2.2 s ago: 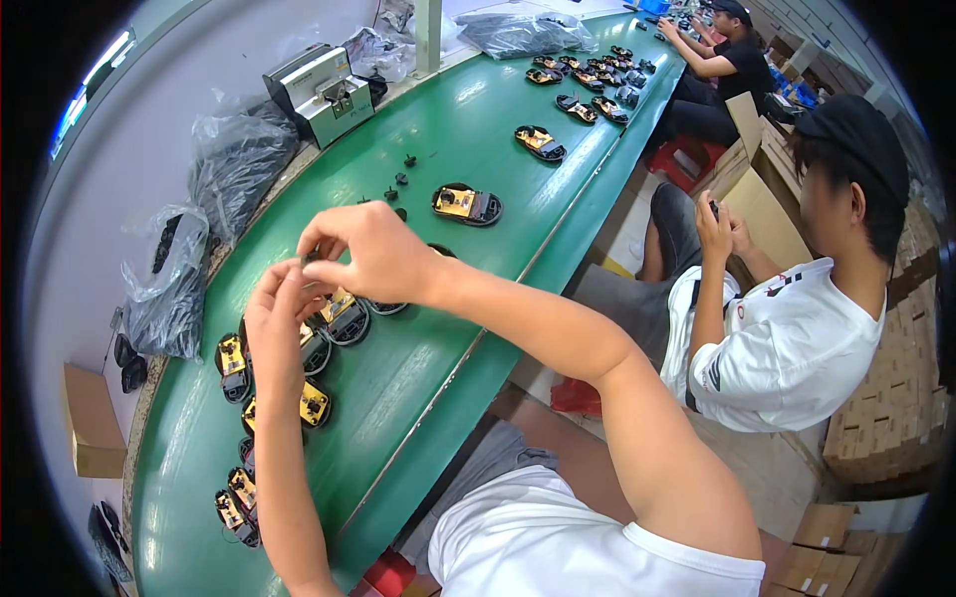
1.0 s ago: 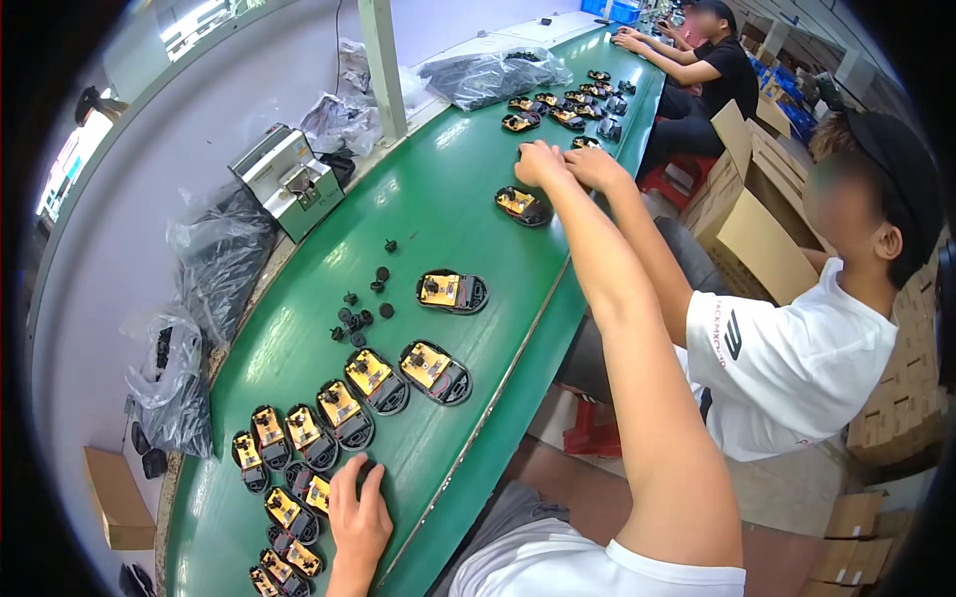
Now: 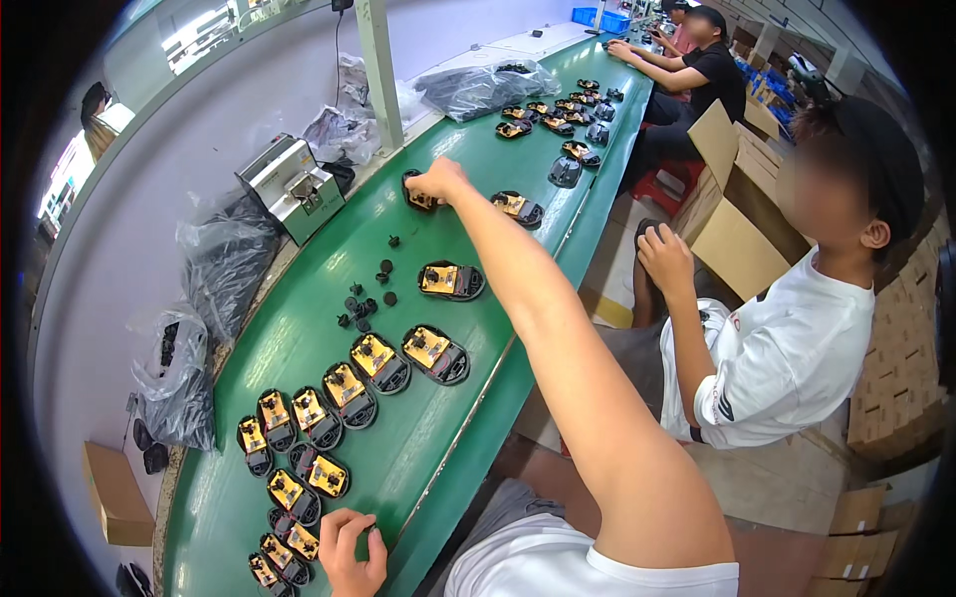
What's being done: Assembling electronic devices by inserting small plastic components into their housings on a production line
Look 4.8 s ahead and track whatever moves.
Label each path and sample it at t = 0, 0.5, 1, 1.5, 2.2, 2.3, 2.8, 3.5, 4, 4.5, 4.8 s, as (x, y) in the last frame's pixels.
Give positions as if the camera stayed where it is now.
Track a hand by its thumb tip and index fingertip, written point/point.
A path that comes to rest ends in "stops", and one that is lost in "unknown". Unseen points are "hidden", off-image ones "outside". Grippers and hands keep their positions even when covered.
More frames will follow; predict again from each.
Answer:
black mouse base with yellow circuit board: (420, 190) (278, 309) (285, 540) (290, 565) (307, 576) (294, 589) outside outside outside stops
left hand: (372, 536)/(369, 524) (350, 539)/(348, 524) (238, 543)/(271, 523) (291, 572)/(281, 551) (312, 587)/(308, 565) (310, 576)/(311, 556) (326, 591)/(334, 576) outside/(331, 587) (313, 595)/(328, 581) outside/(320, 579) outside/(322, 585)
right hand: (403, 188)/(432, 180) (265, 317)/(265, 270) (297, 539)/(250, 511) (316, 572)/(293, 549) (323, 579)/(289, 557) (315, 566)/(283, 535) (314, 576)/(283, 566) (334, 590)/(299, 586) (326, 591)/(308, 591) (310, 585)/(285, 577) (319, 589)/(295, 578)

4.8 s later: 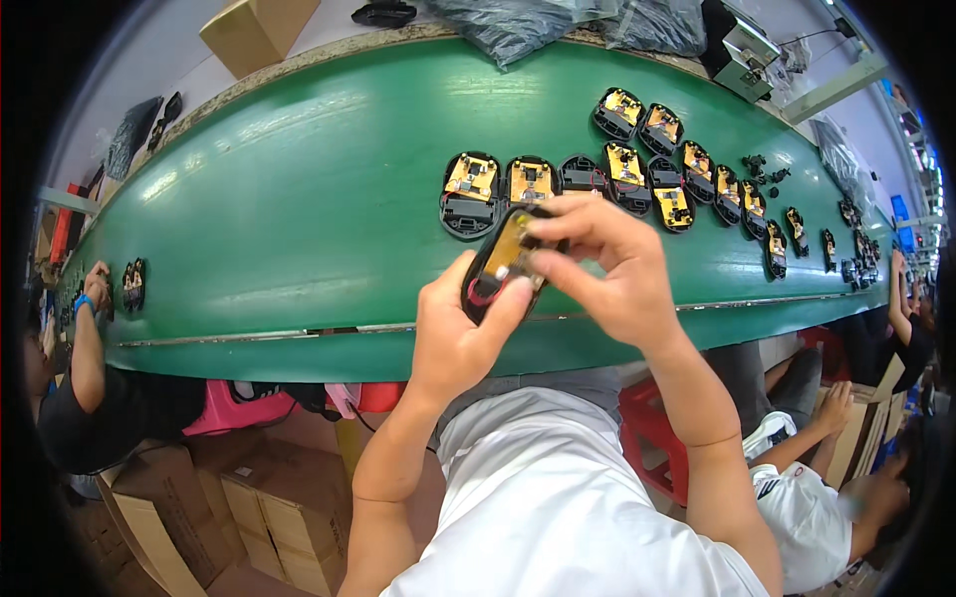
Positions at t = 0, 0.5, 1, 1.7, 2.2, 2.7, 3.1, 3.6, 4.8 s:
black mouse base with yellow circuit board: (505, 266) (307, 239) (316, 223) stops
black mouse base with yellow circuit board: (471, 196) (471, 196) (471, 196) (367, 198) (366, 198) (370, 180) stops
black mouse base with yellow circuit board: (530, 187) (530, 187) (530, 187) (424, 207) (422, 207) (418, 195) (422, 196) stops
black mouse base with yellow circuit board: (583, 184) (583, 184) (566, 197) (483, 209) (483, 209) (483, 209) (484, 209) (485, 203) (443, 128)
black mouse base with yellow circuit board: (627, 176) (627, 176) (627, 176) (555, 186) (598, 230) (542, 204) (544, 200) (536, 192) (574, 194)
black mouse base with yellow circuit board: (669, 194) (669, 194) (669, 194) (669, 194) (669, 194) (669, 194) (669, 194) (669, 194) (630, 193)
left hand: (515, 284)/(518, 270) (305, 225)/(288, 240) (413, 251)/(401, 173) (428, 252)/(416, 195) (427, 254)/(413, 207) (485, 261)/(488, 194) (496, 260)/(490, 187) (456, 201)/(501, 161) (570, 234)/(603, 188)
right hand: (537, 268)/(529, 230) (575, 247)/(579, 179) (555, 266)/(550, 195) (579, 241)/(559, 178) (597, 274)/(580, 217) (579, 233)/(585, 176) (555, 252)/(545, 210) (529, 257)/(501, 234) (615, 240)/(632, 197)

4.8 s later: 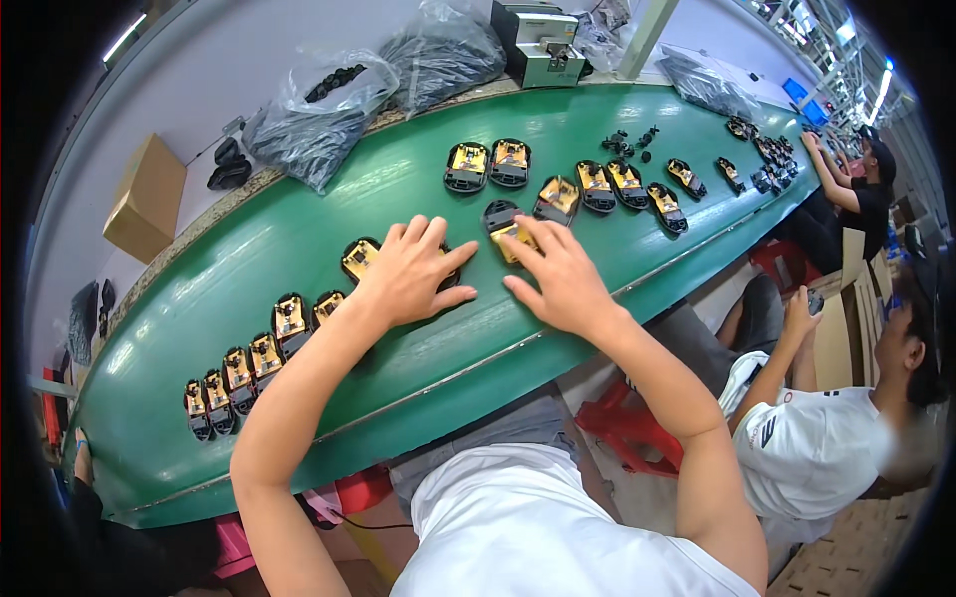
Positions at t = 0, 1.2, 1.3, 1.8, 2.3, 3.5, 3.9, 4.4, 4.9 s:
black mouse base with yellow circuit board: (438, 269) (316, 288) stops
black mouse base with yellow circuit board: (509, 231) (440, 284) (440, 284) (409, 291) hidden (352, 313) stops
black mouse base with yellow circuit board: (466, 167) (468, 194) (471, 209) (456, 253) (387, 268) (397, 264) stops
black mouse base with yellow circuit board: (509, 163) (509, 163) (509, 163) (509, 163) (515, 180) (510, 247) stops
black mouse base with yellow circuit board: (556, 203) (549, 227) (550, 221) (511, 248) (476, 262) (471, 271) (456, 305) (452, 305) (460, 315)
left hand: (469, 294)/(480, 241) (472, 224)/(474, 189) (480, 241)/(478, 206) (470, 303)/(459, 252) (399, 310)/(391, 265) (453, 290)/(451, 274) (431, 316)/(427, 310) (409, 309)/(418, 292) (464, 272)/(477, 233)
right hand: (512, 281)/(509, 236) (551, 267)/(549, 222) (553, 257)/(549, 212) (523, 282)/(512, 247) (504, 212)/(500, 187) (490, 294)/(483, 261) (472, 340)/(471, 301) (469, 322)/(462, 292) (464, 299)/(453, 268)

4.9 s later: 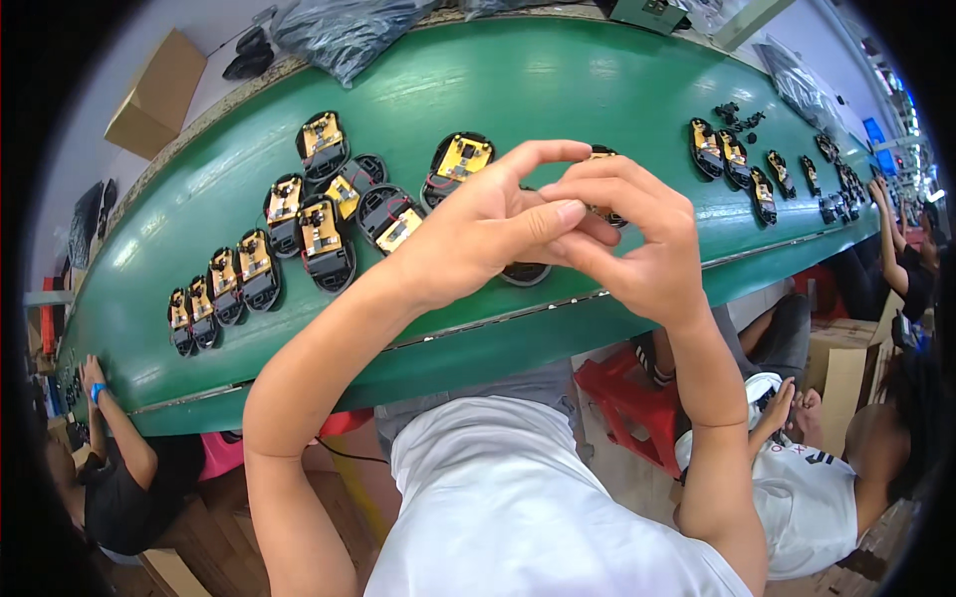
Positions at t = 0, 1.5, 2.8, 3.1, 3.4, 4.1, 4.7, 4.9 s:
black mouse base with yellow circuit board: (393, 222) (393, 222) (393, 222) (393, 222) (393, 222) (402, 234) (409, 244) (428, 244)
bunch of small black scroll wheels: (738, 119) (738, 119) (738, 119) (738, 119) (738, 119) (738, 119) (735, 115) (733, 99)
small black scroll wheel: (560, 213) (601, 162) (608, 162) (608, 160) (612, 160) hidden hidden hidden
left hand: (577, 201)/(586, 157) (589, 172)/(583, 158) (597, 169)/(589, 156) (597, 166)/(590, 155) (605, 163)/(599, 153) (478, 196)/(496, 149) (409, 271)/(437, 220) (419, 256)/(447, 210)
right hand: (556, 234)/(556, 192) (614, 167)/(610, 147) (616, 171)/(614, 163) (620, 170)/(623, 161) (623, 167)/(623, 158) (740, 104)/(766, 102) (715, 120)/(719, 96) (713, 105)/(713, 86)

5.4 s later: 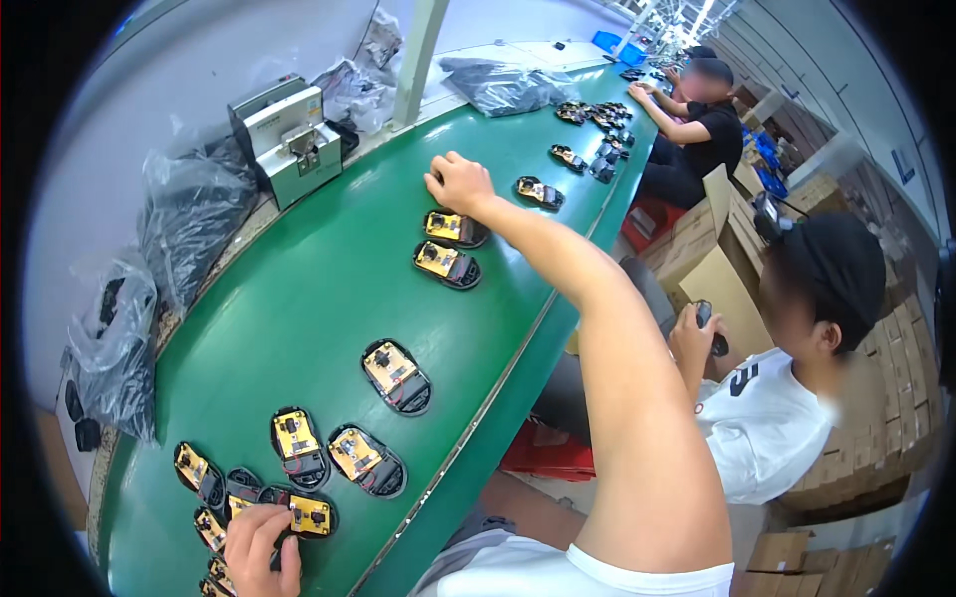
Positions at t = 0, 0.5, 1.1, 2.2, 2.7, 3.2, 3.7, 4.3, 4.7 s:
black mouse base with yellow circuit board: (299, 513) (284, 550) stops
black mouse base with yellow circuit board: (299, 446) (299, 446) (298, 456) (270, 502) stops
black mouse base with yellow circuit board: (366, 460) (366, 460) (366, 460) (381, 436) (390, 475) (377, 469) (385, 476) (385, 485) (383, 487)
bunch of small black scroll wheels: (445, 179) (341, 218) (287, 356) (302, 358) stops
small black scroll wheel: hidden hidden hidden (371, 428) (361, 464) (361, 459) (375, 476) (355, 482) (354, 482)
left hand: (288, 534)/(286, 515) (292, 481)/(285, 464) (321, 469)/(277, 434) (360, 427)/(349, 410) (372, 463)/(354, 444) (357, 451)/(345, 442) (368, 459)/(356, 439) (371, 468)/(353, 463) (361, 468)/(350, 468)
right hand: (426, 180)/(436, 175) (320, 218)/(335, 217) (285, 361)/(273, 346) (386, 413)/(376, 391) (381, 444)/(367, 429) (380, 437)/(368, 416) (397, 457)/(382, 442) (378, 458)/(363, 451) (374, 455)/(363, 444)

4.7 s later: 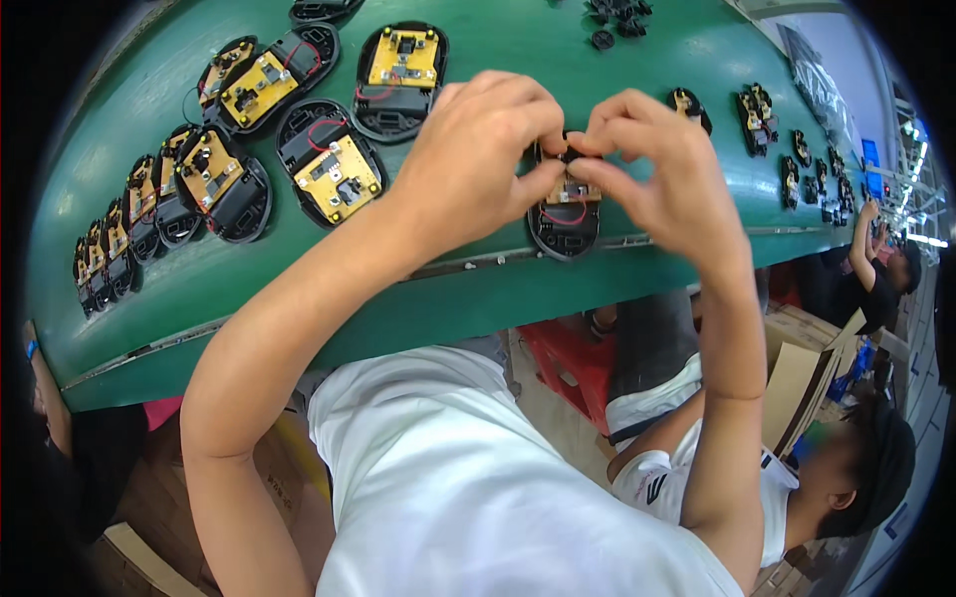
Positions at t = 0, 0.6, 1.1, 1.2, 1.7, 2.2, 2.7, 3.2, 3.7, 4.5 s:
small black scroll wheel: (569, 152) (569, 157) (573, 159) (574, 160) (579, 172) (589, 168) (592, 166) hidden hidden hidden
left hand: (544, 162)/(537, 148) (541, 160)/(540, 143) (542, 160)/(537, 144) (545, 160)/(542, 143) (554, 170)/(549, 155) (456, 108)/(491, 92) (560, 171)/(576, 146) (565, 170)/(571, 149) (563, 169)/(573, 149) (552, 162)/(559, 142)
right hand: (582, 163)/(587, 141) (581, 162)/(581, 128) (576, 171)/(578, 144) (584, 170)/(587, 144) (580, 182)/(586, 157) (661, 88)/(658, 74) (592, 185)/(599, 151) (588, 138)/(598, 138) outside (600, 60)/(610, 36)

